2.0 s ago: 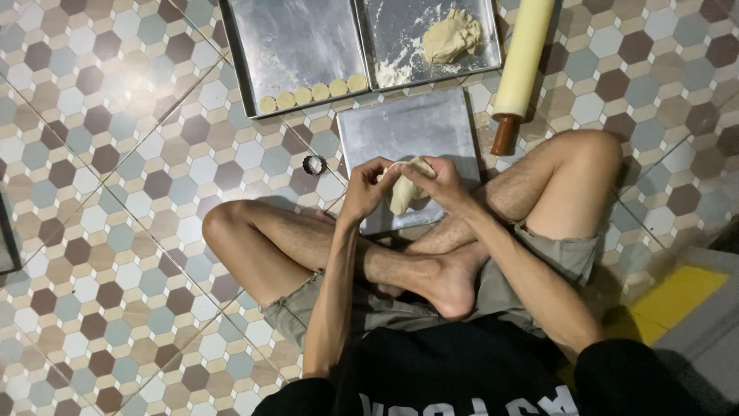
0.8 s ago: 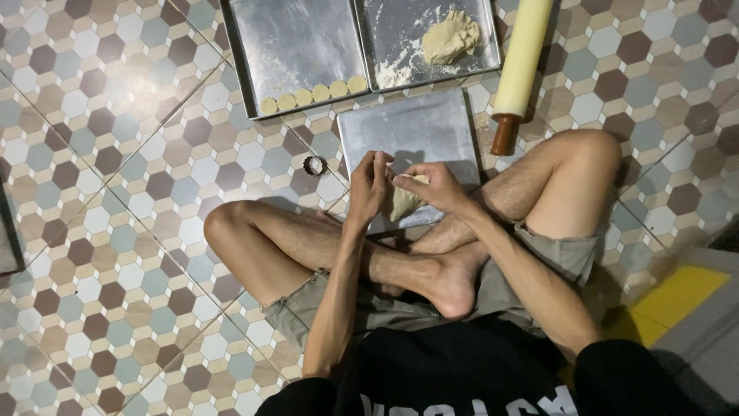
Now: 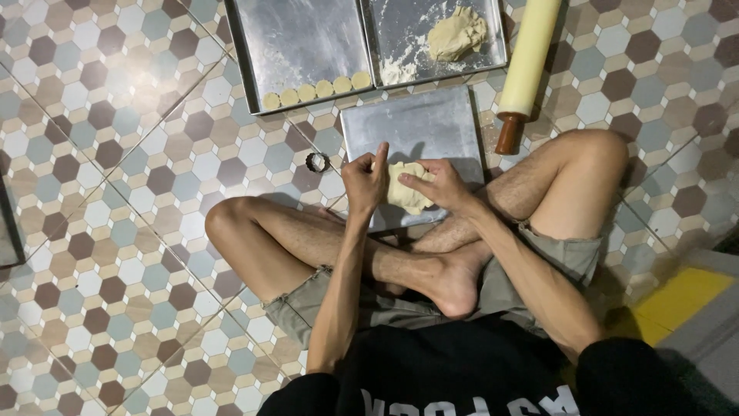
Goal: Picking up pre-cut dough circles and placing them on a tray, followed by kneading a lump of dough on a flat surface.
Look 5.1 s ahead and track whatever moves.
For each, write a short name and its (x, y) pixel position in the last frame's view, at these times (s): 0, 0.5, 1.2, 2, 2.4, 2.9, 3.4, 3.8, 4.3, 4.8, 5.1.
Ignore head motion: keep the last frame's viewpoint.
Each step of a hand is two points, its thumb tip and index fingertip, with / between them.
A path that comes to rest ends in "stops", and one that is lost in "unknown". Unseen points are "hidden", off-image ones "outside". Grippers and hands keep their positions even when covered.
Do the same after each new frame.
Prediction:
flattened piece of pale dough: (409, 187) (406, 175) (408, 187) (411, 178) (409, 175) (413, 179) (411, 175) (412, 175) (414, 173) (412, 174) (418, 172)
left hand: (386, 145)/(386, 177) (403, 162)/(400, 161) (404, 160)/(407, 162) (403, 164)/(406, 162) (413, 173)/(399, 151) (410, 172)/(409, 165) (403, 169)/(400, 155) (407, 163)/(406, 164) (406, 166)/(403, 161) (406, 165)/(409, 154) (411, 169)/(409, 177)
right hand: (399, 177)/(411, 186) (407, 168)/(417, 180) (422, 153)/(416, 168) (412, 159)/(411, 165) (413, 158)/(412, 163) (412, 162)/(411, 167) (411, 162)/(403, 154) (411, 162)/(410, 168) (404, 167)/(401, 162) (403, 173)/(404, 153) (421, 151)/(418, 145)

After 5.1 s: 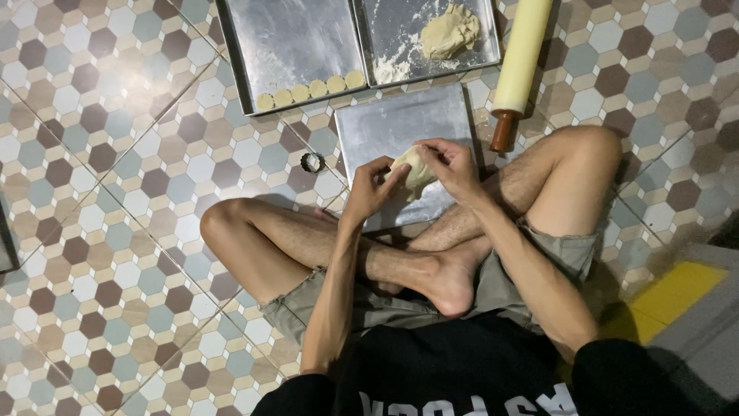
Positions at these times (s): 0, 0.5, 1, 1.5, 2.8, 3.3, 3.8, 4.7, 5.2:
flattened piece of pale dough: (416, 170) (410, 182) (407, 181) (406, 171) (396, 147) (396, 149) (396, 150) (397, 146) (398, 143)
left hand: (409, 167)/(406, 176) (403, 160)/(404, 180) (396, 153)/(397, 181) (397, 149)/(388, 172) (391, 172)/(379, 168) (384, 171)/(370, 171) (380, 172)/(357, 174) (376, 163)/(351, 158) (422, 161)/(414, 127)
right hand: (419, 148)/(415, 143) (405, 161)/(414, 175) (410, 150)/(419, 174) (407, 142)/(420, 162) (407, 179)/(408, 169) (401, 182)/(407, 166) (400, 172)/(409, 167) (398, 155)/(413, 166) (478, 91)/(526, 72)

